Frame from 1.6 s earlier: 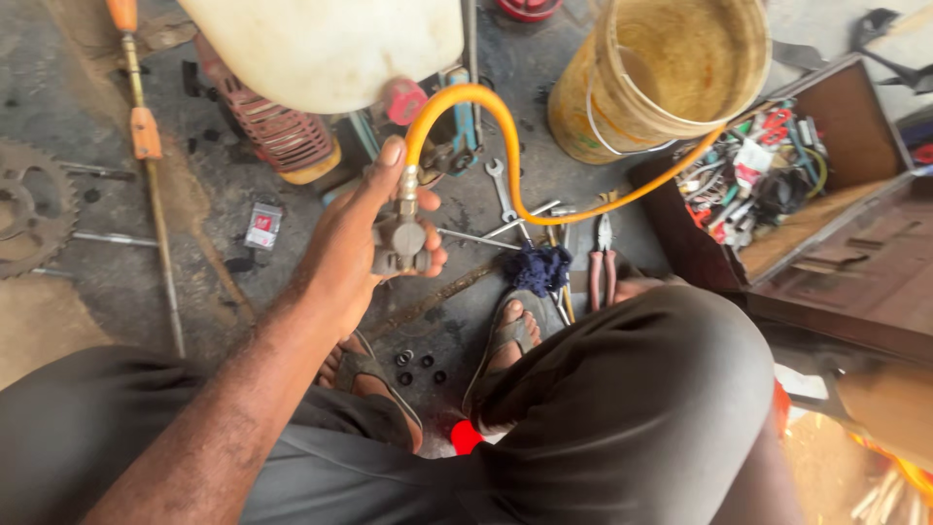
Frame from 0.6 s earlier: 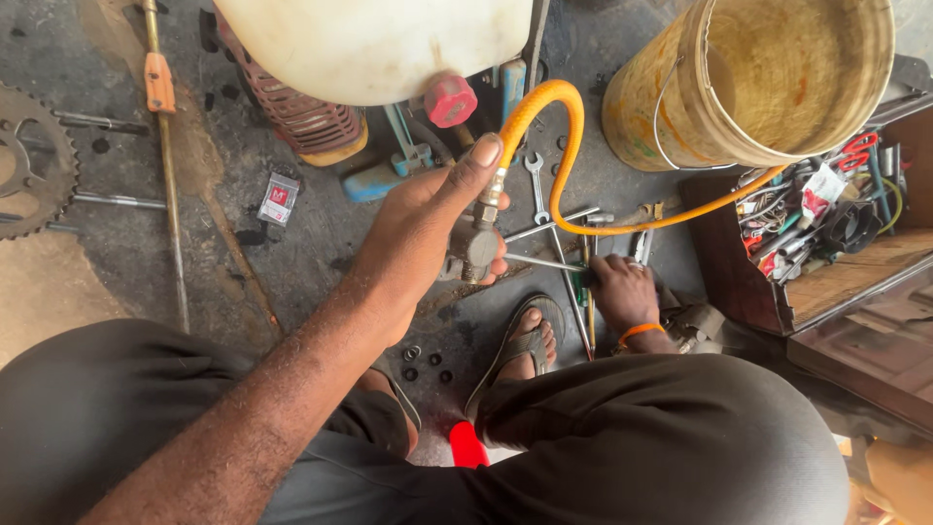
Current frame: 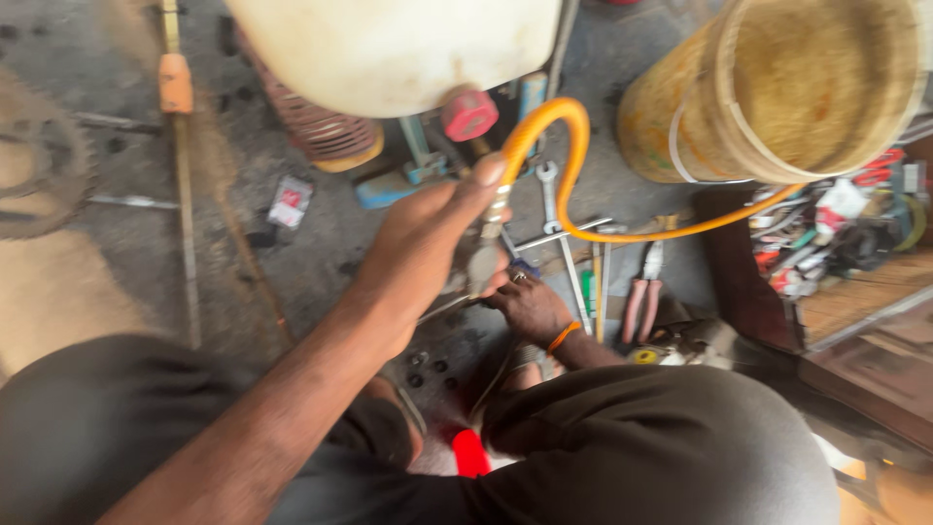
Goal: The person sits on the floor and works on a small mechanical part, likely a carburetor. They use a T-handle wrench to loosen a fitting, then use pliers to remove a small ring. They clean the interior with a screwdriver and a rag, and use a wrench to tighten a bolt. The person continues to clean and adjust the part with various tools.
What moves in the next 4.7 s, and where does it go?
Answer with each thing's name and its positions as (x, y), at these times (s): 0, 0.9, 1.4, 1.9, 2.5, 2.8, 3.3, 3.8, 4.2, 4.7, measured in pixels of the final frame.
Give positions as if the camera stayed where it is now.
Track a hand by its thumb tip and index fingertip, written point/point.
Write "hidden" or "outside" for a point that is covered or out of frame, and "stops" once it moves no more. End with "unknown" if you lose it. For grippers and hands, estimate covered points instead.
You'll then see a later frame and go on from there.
small metal pump valve body: (475, 273) (472, 272) (487, 270) (465, 278) (504, 314) (481, 307) (484, 318) (495, 314) (500, 320) (492, 313)
orange hose with metal fitting: (571, 229) (610, 220) (574, 267) (570, 311) (585, 374) (587, 356) (563, 346) (558, 338) (563, 330) (569, 315)
long steel T-handle socket wrench: (574, 280) (574, 280) (574, 280) (579, 294) (596, 331) (692, 370) (859, 369) (745, 387) (762, 364) (764, 358)
second steel T-handle wrench: (445, 308) (467, 305) stops
left hand: (488, 167)/(501, 225) (474, 174)/(498, 225) (482, 169)/(508, 225) (445, 181)/(493, 230) (469, 225)/(554, 234) (433, 213)/(513, 253) (444, 240)/(504, 287) (467, 243)/(511, 272) (474, 256)/(511, 272) (486, 252)/(496, 277)
right hand: (503, 304)/(483, 291) (591, 263)/(607, 251) (565, 262)/(577, 253) (559, 260)/(568, 249) (572, 290)/(586, 276) (903, 301)/(764, 281) outside outside outside outside

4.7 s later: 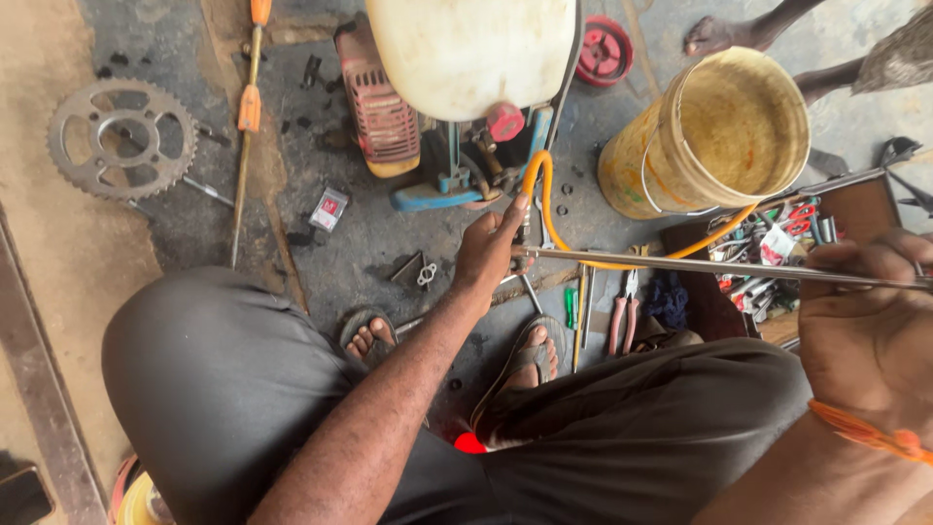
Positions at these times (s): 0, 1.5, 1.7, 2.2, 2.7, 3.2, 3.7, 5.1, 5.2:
small metal pump valve body: (519, 260) (536, 291) (534, 287) (534, 290) (520, 286) stops
orange hose with metal fitting: (582, 258) (603, 290) (602, 288) (608, 288) (607, 289) (610, 289) (608, 284) (614, 269) (612, 268)
long steel T-handle socket wrench: (729, 268) (730, 228) (727, 228) (732, 257) (752, 290) (752, 278) (746, 246) (722, 280) (720, 281)
left hand: (522, 200)/(521, 235) (546, 227)/(551, 271) (542, 223)/(546, 268) (542, 222)/(552, 269) (526, 218)/(540, 263) (533, 221)/(548, 267) (525, 215)/(540, 261) (535, 231)/(533, 274) (530, 229)/(529, 273)
right hand: (921, 275)/(915, 282) (895, 203)/(863, 167) (895, 211)/(865, 180) (894, 213)/(856, 198) outside outside/(923, 246) (909, 218)/(886, 221) (889, 260)/(886, 282) (885, 260)/(883, 279)

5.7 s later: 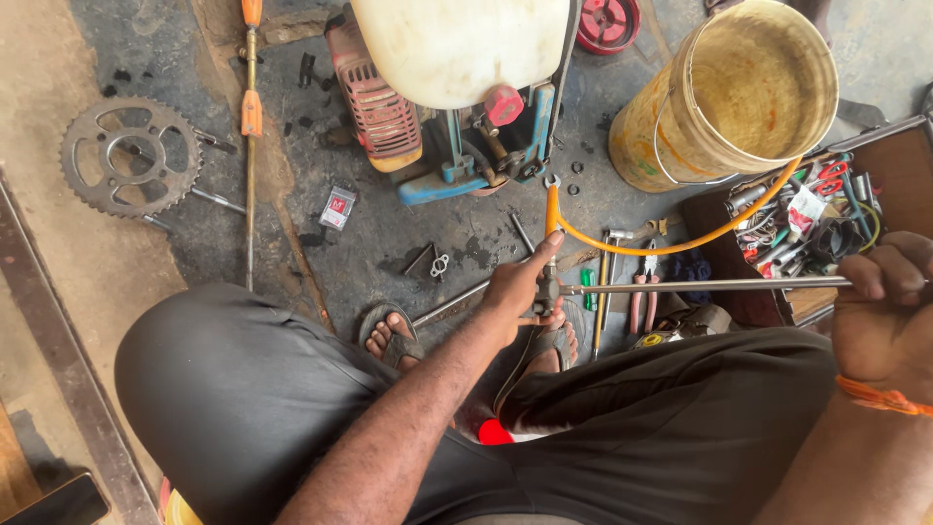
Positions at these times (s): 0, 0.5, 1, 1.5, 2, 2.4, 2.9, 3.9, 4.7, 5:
orange hose with metal fitting: (641, 251) (664, 266) (655, 273) (646, 271) (651, 271) (651, 271) (661, 265) (652, 262) stops
long steel T-handle socket wrench: (751, 283) (778, 294) (784, 241) (781, 251) (786, 215) (777, 233) (822, 229) (833, 217) (860, 200) (827, 197)
left hand: (555, 238)/(553, 281) (559, 226)/(566, 275) (554, 227)/(568, 284) (557, 222)/(574, 280) (556, 220)/(574, 278) (553, 224)/(574, 278) (555, 225)/(573, 275) (539, 220)/(558, 271) (532, 217)/(550, 272) (530, 217)/(552, 272)
right hand: (931, 272)/(931, 297) outside outside outside outside outside outside outside outside outside

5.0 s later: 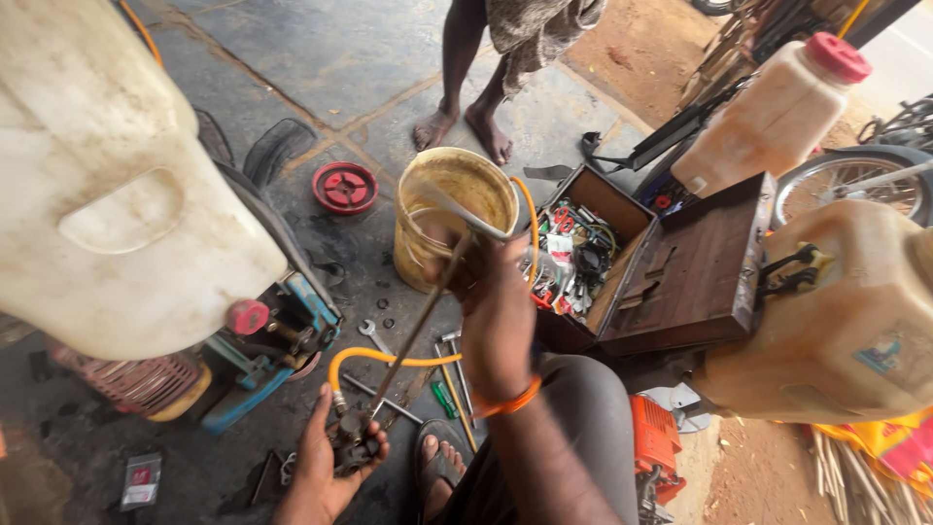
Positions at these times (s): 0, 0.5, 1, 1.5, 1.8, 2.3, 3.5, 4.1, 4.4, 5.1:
orange hose with metal fitting: (437, 360) (437, 363) (440, 364) (441, 364) (446, 363) (439, 367) (425, 378) (431, 369) (432, 360) (435, 358)
long steel T-handle socket wrench: (432, 303) (435, 309) (444, 320) (499, 319) (503, 322) (466, 329) (388, 317) (448, 338) (481, 335) (498, 321)
left hand: (320, 387)/(364, 419) (321, 388)/(365, 420) (325, 388)/(367, 420) (328, 387)/(372, 420) (332, 386)/(372, 416) (331, 391)/(367, 419) (320, 399)/(364, 429) (322, 392)/(358, 426) (324, 394)/(353, 419) (355, 413)/(369, 421)
right hand: (510, 238)/(464, 218) (507, 250)/(476, 227) (487, 257)/(501, 217) (618, 249)/(587, 254) (613, 257)/(588, 278) (542, 260)/(519, 257) (479, 252)/(431, 260) (504, 243)/(490, 261) (541, 243)/(541, 267) (573, 242)/(592, 270)

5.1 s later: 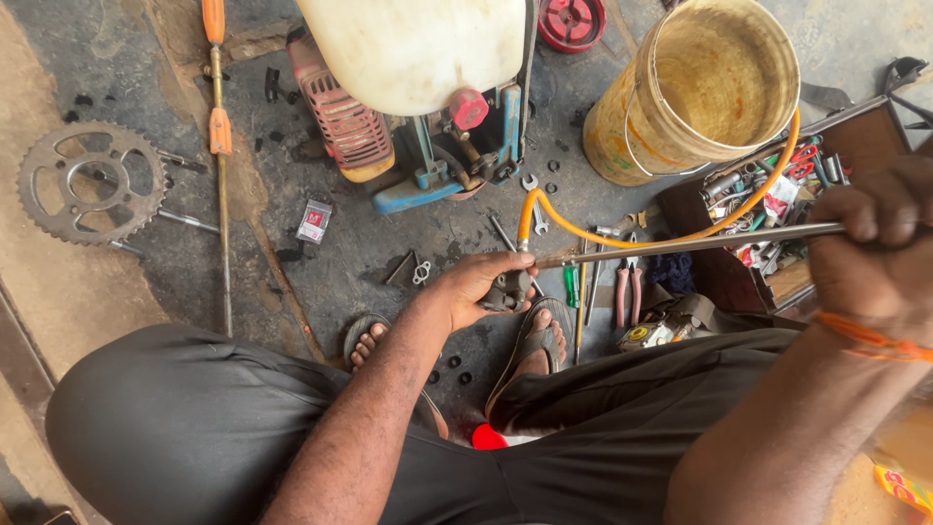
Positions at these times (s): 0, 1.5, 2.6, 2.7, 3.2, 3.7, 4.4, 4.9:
small metal pump valve body: (504, 293) (491, 243) (471, 259) stops
orange hose with metal fitting: (639, 245) (624, 198) (629, 238) (629, 238) (623, 239) (611, 236) stops
long steel T-handle socket wrench: (729, 241) (507, 312) stops
left hand: (528, 258)/(533, 272) (499, 197)/(507, 207) (460, 198)/(486, 219) (458, 197)/(486, 220) (457, 203)/(485, 226) (457, 210)/(472, 226) (460, 201)/(481, 231) (461, 204)/(480, 230)
right hand: outside (528, 170)/(508, 188) (492, 243)/(494, 237) (493, 244)/(493, 240) (490, 246)/(490, 241) stops

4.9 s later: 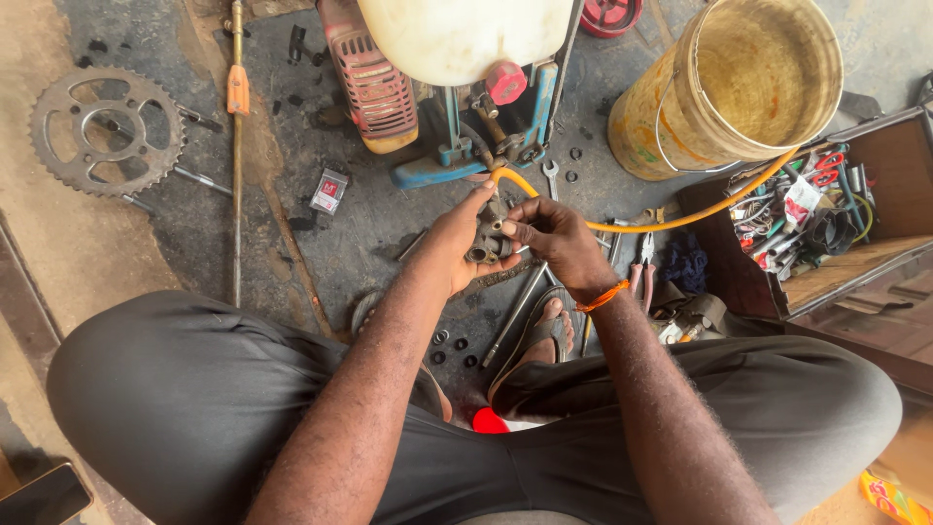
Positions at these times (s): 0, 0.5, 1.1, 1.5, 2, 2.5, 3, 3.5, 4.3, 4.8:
small metal pump valve body: (490, 239) (490, 236) (491, 236) (487, 239) (488, 243) (510, 255) (517, 259) (507, 242) stops
orange hose with metal fitting: (639, 229) (638, 228) (636, 225) (637, 225) (624, 225) (643, 231) (656, 237) (678, 218) (681, 223) (668, 209)
small metal bolt: hidden hidden (511, 225) (527, 210) (505, 257) (485, 299) (468, 336) stops
left hand: (488, 182)/(504, 211) (488, 180)/(504, 209) (487, 180)/(503, 208) (483, 183)/(497, 207) (480, 192)/(491, 210) (490, 212)/(510, 226) (506, 211)/(529, 229) (489, 213)/(510, 219) (497, 187)/(530, 216) (488, 185)/(533, 216)
right hand: (508, 228)/(509, 219) (512, 227)/(511, 213) (515, 224)/(508, 213) (528, 202)/(520, 210) (462, 319)/(456, 315) (512, 195)/(494, 228) (529, 197)/(512, 227) (545, 185)/(521, 220) (570, 177)/(556, 209) (492, 213)/(498, 216)

